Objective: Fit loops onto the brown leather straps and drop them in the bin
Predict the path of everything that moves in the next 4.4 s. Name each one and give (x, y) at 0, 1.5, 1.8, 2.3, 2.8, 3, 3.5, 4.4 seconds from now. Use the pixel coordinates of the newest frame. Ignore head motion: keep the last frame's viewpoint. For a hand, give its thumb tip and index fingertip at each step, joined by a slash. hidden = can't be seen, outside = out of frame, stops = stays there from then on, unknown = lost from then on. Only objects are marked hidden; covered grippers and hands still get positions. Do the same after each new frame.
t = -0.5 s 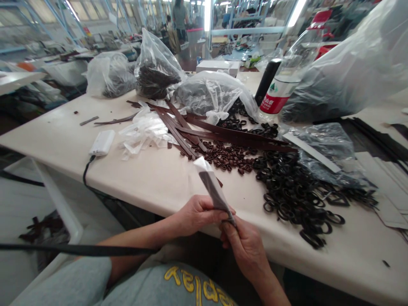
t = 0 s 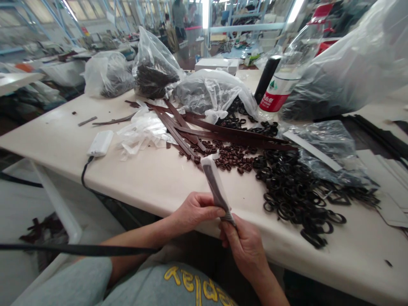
left hand: (225, 211)/(228, 210) (218, 193)/(221, 193) (219, 197)/(221, 192) (216, 191)/(220, 187) (217, 192)/(221, 188) (214, 186)/(216, 189) (216, 193)/(215, 192) (218, 195)/(215, 196)

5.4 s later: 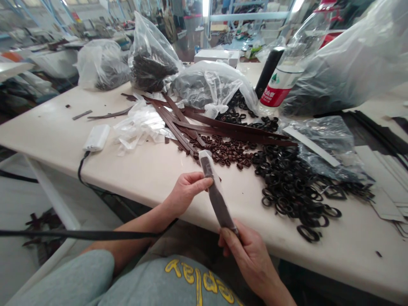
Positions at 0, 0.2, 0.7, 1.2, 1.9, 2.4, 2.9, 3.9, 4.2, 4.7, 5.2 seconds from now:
brown leather strap: (218, 200) (219, 193) (219, 183) (222, 185) (219, 186) (225, 192) (221, 187) stops
translucent plastic sleeve: (214, 190) (214, 179) (213, 167) (219, 174) (219, 185) (227, 195) (224, 199) (224, 200) (225, 201) (225, 204) (224, 201)
left hand: (213, 182)/(215, 185) (220, 191)/(219, 191) (223, 184)/(225, 182) (225, 190)/(227, 191) (223, 187)/(222, 188) (232, 202)/(228, 206) (223, 182)/(225, 183) (228, 195)/(229, 198) (232, 202)/(236, 205) (226, 192)/(226, 192) (223, 191)/(228, 191)
right hand: (224, 227)/(221, 243) (223, 217)/(218, 227) (224, 207)/(219, 217) (224, 208)/(221, 218) (224, 211)/(220, 219) (226, 210)/(224, 220) (224, 211)/(222, 220) (223, 210)/(223, 222) (224, 211)/(221, 216) (224, 211)/(223, 223) (223, 212)/(224, 223)

